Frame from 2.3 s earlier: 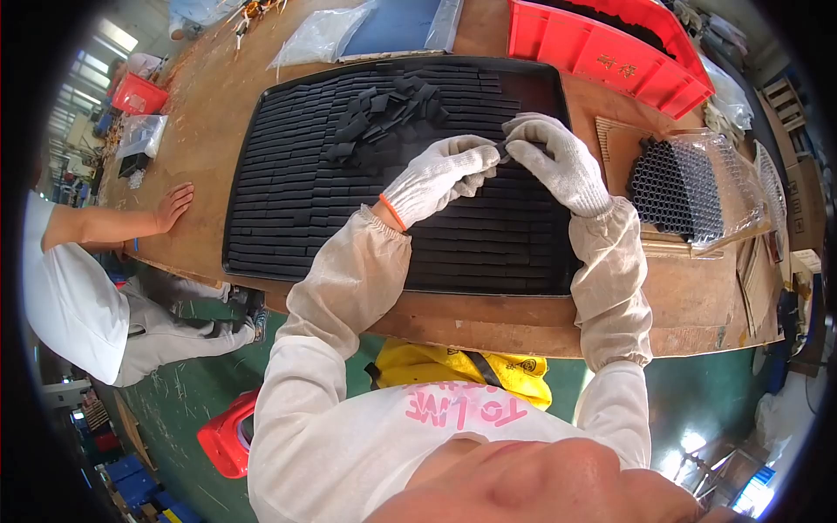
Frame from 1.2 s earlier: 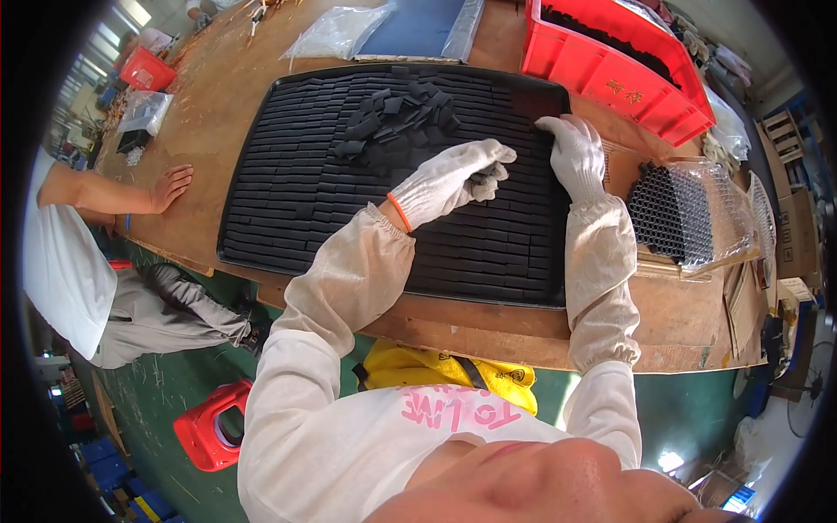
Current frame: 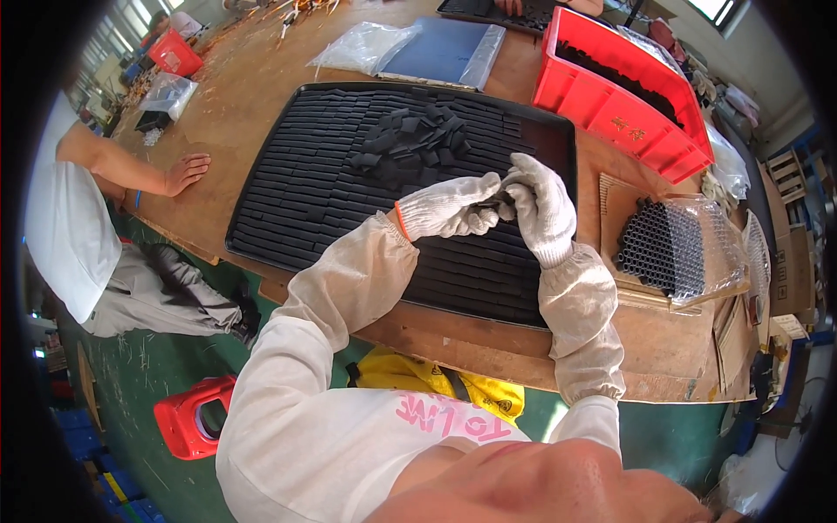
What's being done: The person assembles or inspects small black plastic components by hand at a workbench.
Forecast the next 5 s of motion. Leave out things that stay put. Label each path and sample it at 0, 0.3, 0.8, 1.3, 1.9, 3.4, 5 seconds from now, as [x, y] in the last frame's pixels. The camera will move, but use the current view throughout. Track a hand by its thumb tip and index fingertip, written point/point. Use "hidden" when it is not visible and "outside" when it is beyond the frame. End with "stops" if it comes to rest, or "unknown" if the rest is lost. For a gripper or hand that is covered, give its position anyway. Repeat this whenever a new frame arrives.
small black plastic piece: [497, 200] [510, 213] [531, 233] [575, 260] [569, 278] [578, 293] [572, 287]
left hand: [496, 180]/[502, 216] [485, 184]/[490, 203] [522, 231]/[527, 233] [563, 264]/[571, 260] [564, 283]/[565, 274] [574, 301]/[575, 288] [568, 293]/[568, 285]
right hand: [511, 187]/[517, 162] [500, 190]/[503, 164] [620, 255]/[628, 246] [612, 258]/[621, 254] [573, 288]/[581, 279] [580, 296]/[587, 287] [574, 297]/[583, 284]

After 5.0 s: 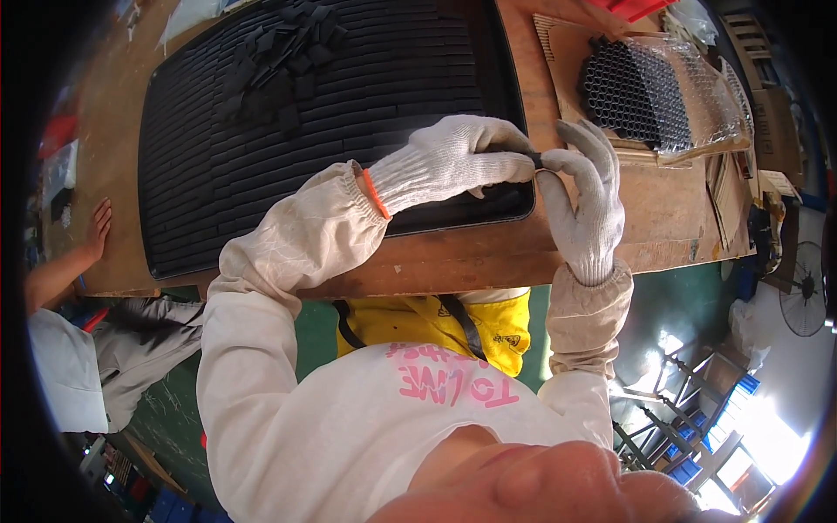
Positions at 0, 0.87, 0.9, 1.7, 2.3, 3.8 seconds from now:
handful of flat black pieces: hidden hidden hidden hidden [275, 15] [454, 126]
left hand: [532, 171]/[530, 158] [487, 76]/[490, 69] [476, 66]/[480, 56] [304, 11]/outside outside [483, 81]/[500, 106]
right hand: [541, 173]/[550, 156] [563, 179]/[559, 161] [569, 178]/[567, 161] [567, 172]/[562, 158] [571, 171]/[568, 154] [521, 108]/[523, 93]

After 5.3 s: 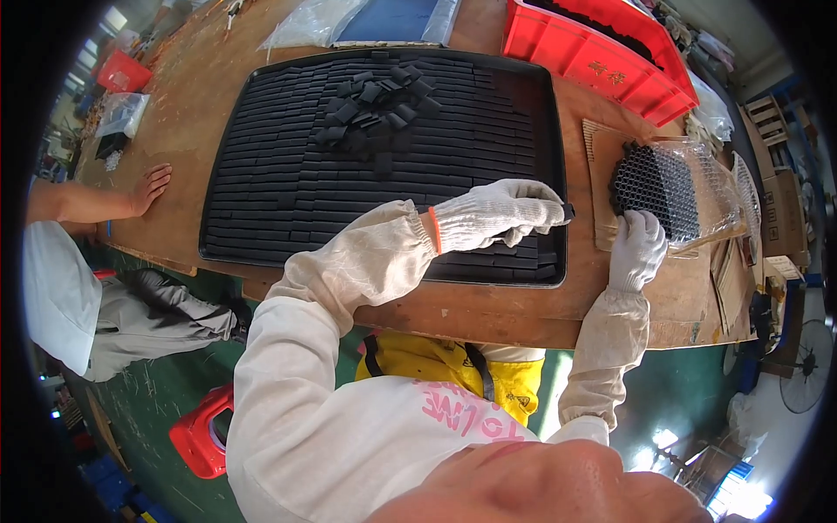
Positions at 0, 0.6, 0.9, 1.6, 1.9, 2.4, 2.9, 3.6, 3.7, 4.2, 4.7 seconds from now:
small black plastic piece: [568, 212] [564, 228] [546, 227] hidden hidden hidden hidden hidden hidden hidden hidden
left hand: [555, 210]/[557, 216] [556, 236]/[555, 232] [536, 221]/[535, 223] [530, 204]/[532, 202] [532, 201]/[535, 203] [506, 193]/[509, 205] [521, 193]/[525, 213] [531, 203]/[536, 207] [534, 204]/[537, 208] [540, 196]/[534, 202] [542, 213]/[539, 216]
right hand: [625, 216]/[631, 212] [570, 236]/[577, 227] [546, 249]/[560, 232] [532, 250]/[537, 245] [530, 253]/[537, 246] [504, 228]/[522, 216] [532, 228]/[551, 225] [591, 231]/[594, 226] [594, 235]/[596, 230] [630, 246]/[633, 235] [621, 219]/[626, 219]

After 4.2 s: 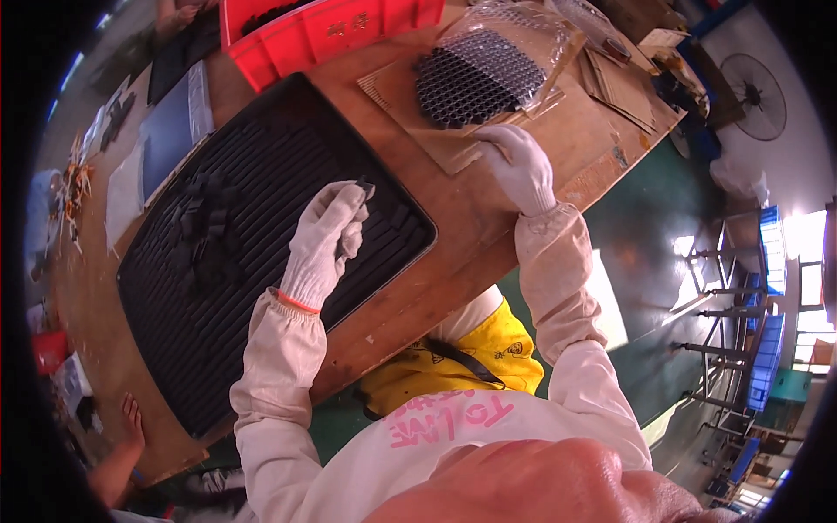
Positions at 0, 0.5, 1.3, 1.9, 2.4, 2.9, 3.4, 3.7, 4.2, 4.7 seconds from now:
handful of flat black pieces: hidden hidden hidden hidden hidden hidden [339, 238] [340, 224] [356, 240] [353, 257]
small black plastic piece: [366, 188] [378, 196] [390, 204] [391, 208] [396, 217] hidden hidden hidden hidden hidden
left hand: [355, 189]/[360, 195] [368, 201]/[375, 202] [384, 217]/[385, 208] [391, 225]/[386, 208] [392, 230]/[388, 215] [353, 190]/[362, 176] [342, 190]/[366, 191] [335, 178]/[365, 178] [356, 189]/[381, 195] [365, 206]/[384, 183]
right hand: [485, 147]/[480, 135] [462, 130]/[465, 127] [401, 207]/[402, 197] [406, 209]/[409, 194] [413, 225]/[405, 208] [408, 194]/[394, 176] [404, 209]/[385, 202] [418, 170]/[405, 161] [399, 202]/[384, 173] [379, 227]/[375, 208]

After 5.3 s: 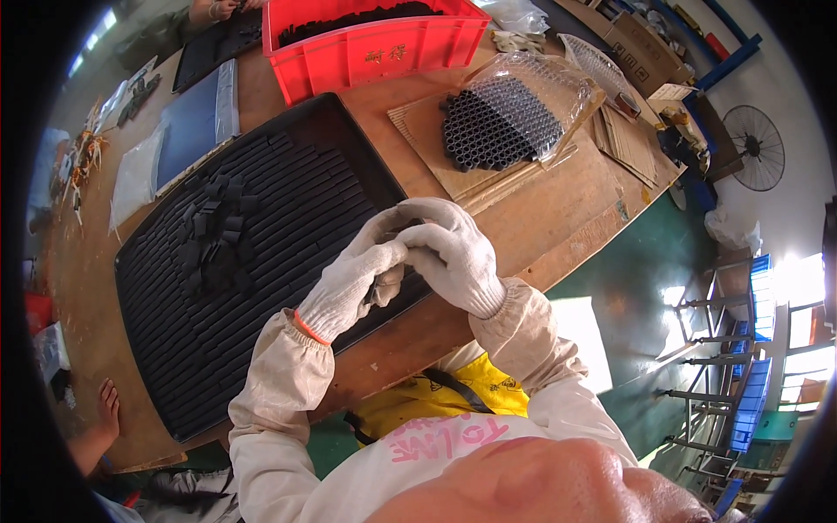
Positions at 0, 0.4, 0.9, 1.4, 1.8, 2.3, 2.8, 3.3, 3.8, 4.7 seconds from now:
handful of flat black pieces: hidden hidden hidden hidden hidden hidden [355, 260] [357, 242] [364, 249] [369, 271]
small black plastic piece: hidden hidden [410, 237] [411, 238] [409, 235] [404, 236] [398, 209] hidden hidden hidden
left hand: [397, 246]/[410, 227] [405, 247]/[412, 241] [400, 244]/[407, 238] [400, 249]/[406, 241] [399, 242]/[402, 235] [397, 239]/[398, 236] [361, 202]/[378, 204] [351, 200]/[385, 209] [356, 199]/[389, 214] [404, 243]/[413, 244]
right hand: [405, 257]/[403, 236] [422, 244]/[416, 231] [442, 200]/[439, 185] [465, 171]/[469, 168] [418, 237]/[423, 222] [415, 248]/[414, 234] [411, 215]/[409, 198] [415, 229]/[404, 218] [413, 221]/[409, 198] [415, 244]/[411, 234]

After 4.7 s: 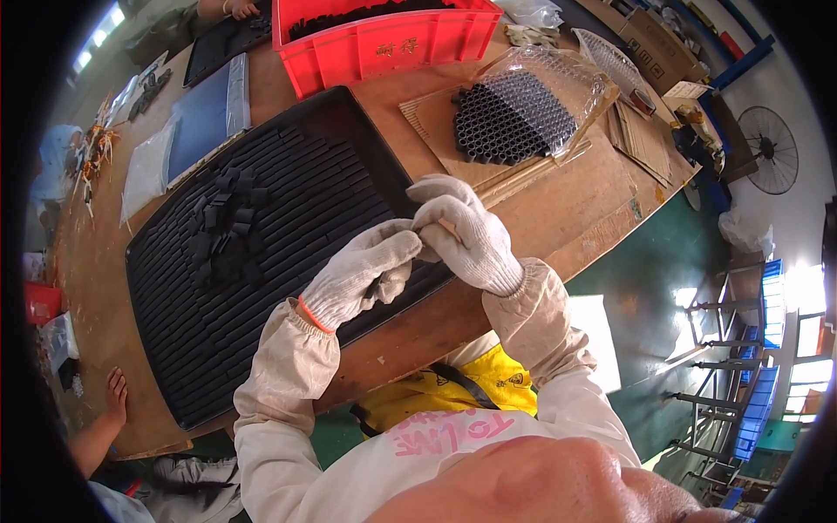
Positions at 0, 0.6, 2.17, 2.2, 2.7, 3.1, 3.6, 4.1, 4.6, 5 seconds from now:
handful of flat black pieces: [379, 263] [382, 278] hidden hidden hidden hidden [357, 241] [358, 242] [363, 243] [375, 249]
left hand: [414, 236]/[423, 237] [403, 223]/[415, 230] [414, 240]/[419, 234] [413, 241]/[419, 235] [417, 241]/[420, 236] [407, 232]/[413, 230] [356, 191]/[394, 202] [355, 192]/[393, 202] [360, 194]/[397, 204] [363, 187]/[418, 217]
right hand: [425, 238]/[421, 228] [420, 239]/[419, 220] [458, 212]/[464, 203] [444, 226]/[447, 217] [435, 223]/[441, 215] [428, 232]/[428, 219] [421, 220]/[408, 205] [433, 208]/[420, 195] [426, 229]/[410, 217] [415, 228]/[409, 205]

